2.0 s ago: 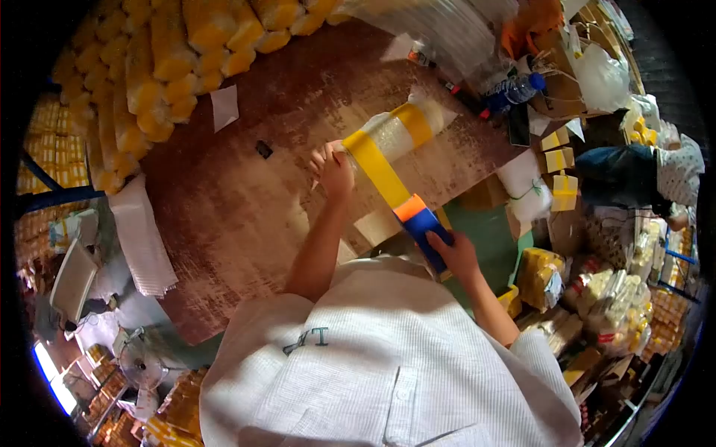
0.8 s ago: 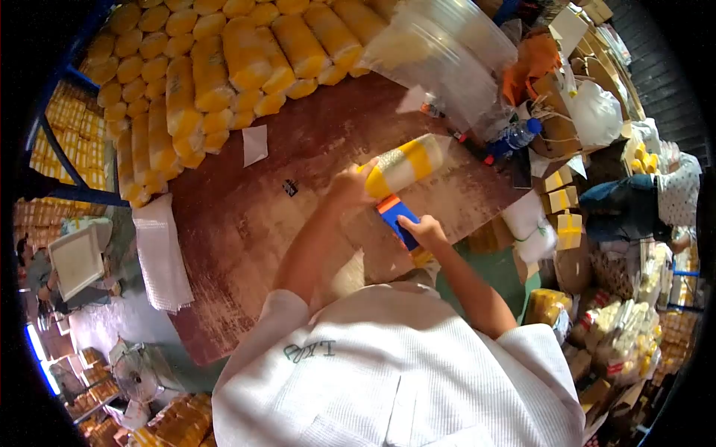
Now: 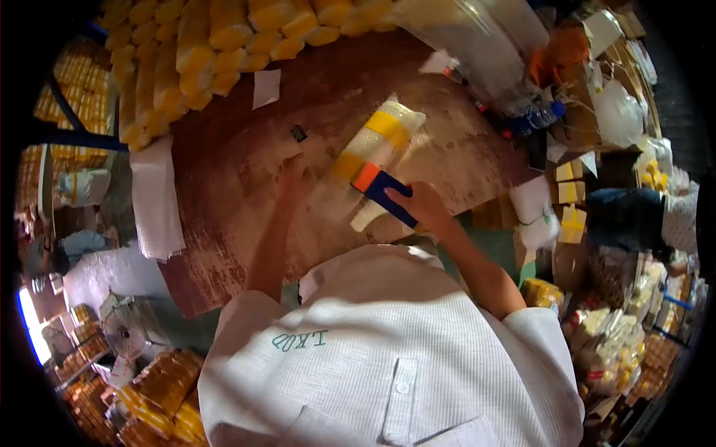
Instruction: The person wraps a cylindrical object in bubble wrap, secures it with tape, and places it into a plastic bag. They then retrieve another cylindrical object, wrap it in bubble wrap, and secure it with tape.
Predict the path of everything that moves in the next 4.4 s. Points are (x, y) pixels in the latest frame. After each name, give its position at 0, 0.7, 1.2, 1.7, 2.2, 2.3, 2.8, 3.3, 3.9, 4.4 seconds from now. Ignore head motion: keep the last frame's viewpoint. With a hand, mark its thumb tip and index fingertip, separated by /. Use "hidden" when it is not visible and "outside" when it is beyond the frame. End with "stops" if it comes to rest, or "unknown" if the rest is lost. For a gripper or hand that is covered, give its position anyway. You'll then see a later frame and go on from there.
bubble-wrapped cylinder with yellow tape: (367, 154) (349, 138) (337, 127) (331, 117) (335, 119) (338, 123) (323, 164) (302, 173) (297, 168) (285, 162)
blue and orange tape dispenser: (386, 193) (379, 192) (421, 226) (396, 201) (408, 198) (411, 200) (423, 216) (367, 199) (345, 195) (316, 194)
left hand: (320, 174)/(306, 153) (331, 183)/(305, 153) (305, 152)/(291, 145) (304, 141)/(303, 120) (331, 152)/(307, 114) (336, 159)/(314, 121) (332, 184)/(311, 159) (281, 185)/(270, 174) (311, 179)/(275, 164) (294, 179)/(260, 160)
right hand: (388, 193)/(407, 203) (385, 189)/(404, 202) (423, 228)/(440, 230) (390, 200)/(415, 200) (406, 199)/(427, 198) (409, 202)/(431, 203) (427, 221)/(445, 218) (362, 202)/(386, 193) (335, 200)/(362, 192) (307, 197)/(330, 189)

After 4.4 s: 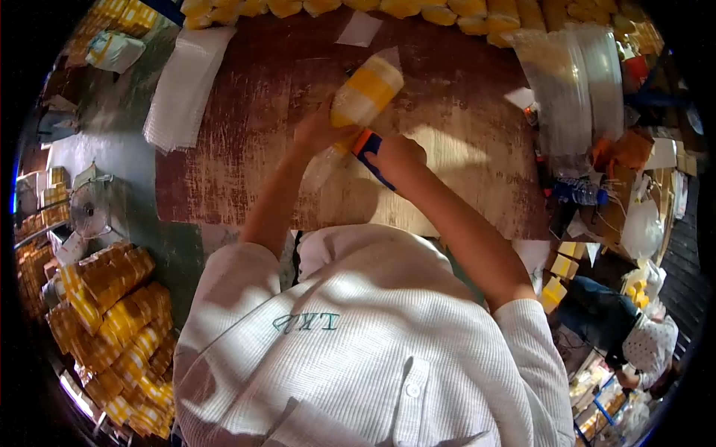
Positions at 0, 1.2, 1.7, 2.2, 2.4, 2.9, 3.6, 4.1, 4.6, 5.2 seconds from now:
bubble-wrapped cylinder with yellow tape: (355, 110) (358, 110) (347, 107) (350, 105) (338, 107) (345, 105) (342, 105) (344, 103) (363, 150) (364, 136)
blue and orange tape dispenser: (374, 156) (370, 147) (389, 155) (393, 154) (402, 157) (405, 158) (413, 157) (408, 161) (470, 161) (476, 153)
left hand: (358, 131)/(327, 95) (360, 133)/(338, 91) (347, 125)/(328, 96) (348, 126)/(329, 100) (343, 123)/(326, 99) (354, 121)/(340, 91) (353, 132)/(335, 88) (353, 135)/(333, 87) (360, 175)/(371, 151) (356, 167)/(354, 118)
right hand: (364, 156)/(389, 159) (365, 130)/(385, 132) (389, 136)/(412, 154) (377, 125)/(374, 112) (388, 134)/(390, 115) (397, 139)/(408, 138) (405, 127)/(425, 136) (402, 138)/(428, 152) (470, 168)/(488, 161) (476, 150)/(485, 147)

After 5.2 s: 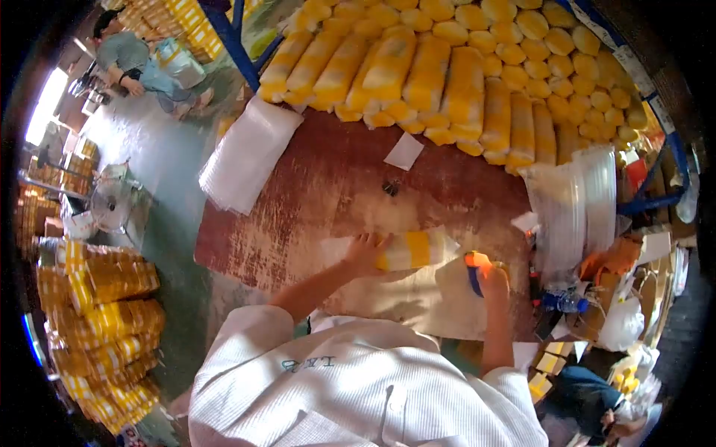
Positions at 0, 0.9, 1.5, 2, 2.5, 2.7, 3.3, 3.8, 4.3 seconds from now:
bubble-wrapped cylinder with yellow tape: (394, 251) (394, 251) (400, 257) (408, 256) (410, 258) (402, 260) (402, 260) (402, 260) (399, 268)
small black object: (392, 188) (428, 153) (467, 170) hidden hidden hidden hidden hidden hidden
left hand: (384, 275)/(390, 236) (389, 272)/(394, 235) (384, 273)/(397, 240) (386, 273)/(395, 242) (386, 274)/(396, 241) (396, 275)/(406, 246) (402, 274)/(408, 254) (403, 270)/(405, 258) (356, 273)/(358, 268)
right hand: (478, 272)/(486, 269) (419, 160)/(425, 160) (476, 248)/(483, 240) (570, 308)/(585, 312) (564, 315)/(577, 314) (563, 326)/(565, 327) (549, 329)/(552, 330) (530, 329)/(536, 326) (509, 326)/(515, 316)

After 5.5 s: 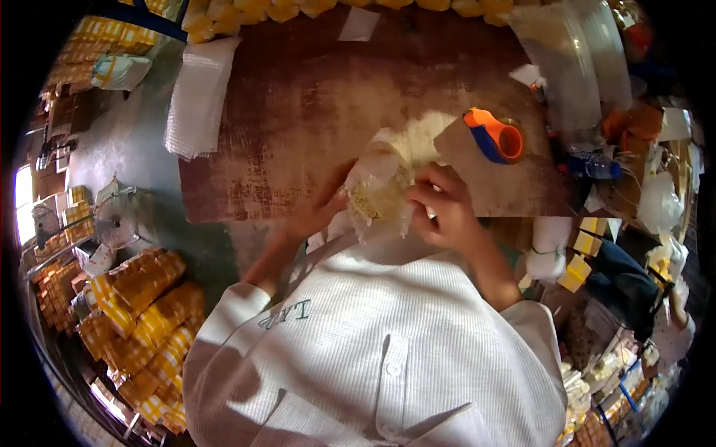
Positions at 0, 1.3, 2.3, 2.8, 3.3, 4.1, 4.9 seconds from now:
bubble-wrapped cylinder with yellow tape: (378, 190) (388, 180) (382, 187) (383, 179) (374, 181) (392, 171) (393, 144)
blue and orange tape dispenser: (496, 136) (496, 136) (496, 136) (496, 136) (496, 136) (496, 136) (517, 139)
left hand: (350, 198)/(353, 166) (382, 186)/(393, 147) (379, 194)/(375, 179) (383, 204)/(384, 149) (368, 210)/(368, 156) (393, 182)/(407, 149) (394, 150)/(421, 130)
right hand: (410, 213)/(412, 197) (367, 230)/(373, 207) (395, 240)/(379, 229) (393, 215)/(390, 213) (377, 189)/(381, 181) (451, 169)/(458, 147) (543, 139)/(531, 136)

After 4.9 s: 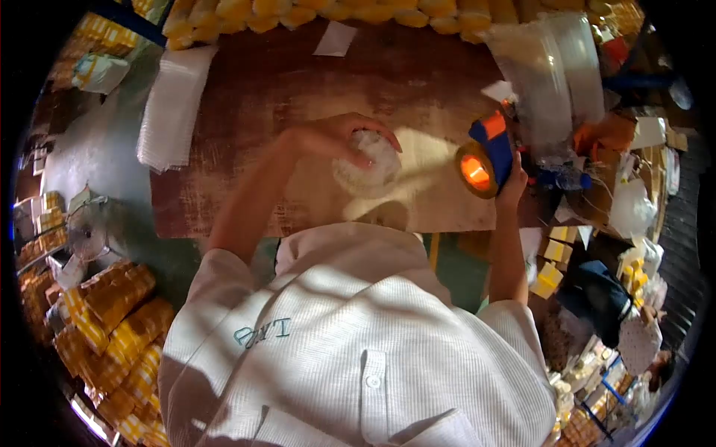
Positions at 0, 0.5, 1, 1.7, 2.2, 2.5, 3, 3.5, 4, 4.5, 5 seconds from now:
bubble-wrapped cylinder with yellow tape: (367, 163) (384, 165) (374, 165) (381, 160) (375, 163) (385, 166) (374, 167) (382, 170) (386, 166) (387, 169) (316, 187)
blue and orange tape dispenser: (488, 155) (511, 167) (394, 177) (415, 152) (423, 151) (431, 150) (422, 151) (426, 155) (489, 118) (439, 124) (361, 155)
left hand: (368, 169)/(395, 149) (413, 157)/(430, 139) (417, 150)/(429, 134) (419, 134)/(423, 138) (394, 146)/(419, 126) (393, 189)/(422, 122) (388, 187)/(421, 124) (400, 188)/(424, 130) (383, 189)/(397, 130) (367, 197)/(392, 139) (298, 177)/(292, 149)
right hand: (514, 155)/(502, 152) (533, 139)/(525, 138) (391, 172)/(428, 141) (415, 138)/(443, 115) (433, 131)/(454, 114) (443, 133)/(461, 121) (430, 134)/(452, 121) (426, 133)/(454, 120) (494, 93)/(502, 85) (442, 94)/(454, 99) (366, 125)/(385, 133)

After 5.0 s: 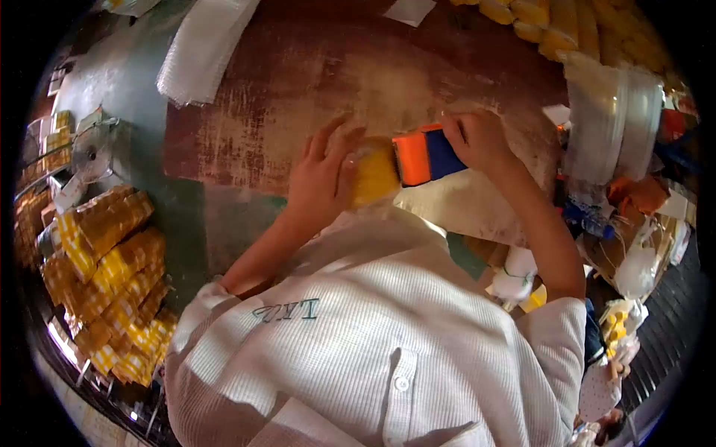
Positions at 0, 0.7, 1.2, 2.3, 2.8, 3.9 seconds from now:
bubble-wrapped cylinder with yellow tape: (369, 173) (315, 189) (169, 239) (326, 174) (332, 170) (344, 164)
blue and orange tape dispenser: (431, 154) (300, 164) (302, 160) (310, 162) (581, 188) (513, 189)
left hand: (353, 158)/(352, 123) (268, 149)/(276, 133) (136, 212)/(121, 193) (273, 143)/(283, 134) (278, 142)/(285, 137) (392, 179)/(408, 149)
right hand: (441, 119)/(455, 132) (320, 161)/(323, 153) (328, 155)/(330, 152) (326, 144)/(345, 157) (612, 192)/(609, 183) (524, 187)/(531, 184)

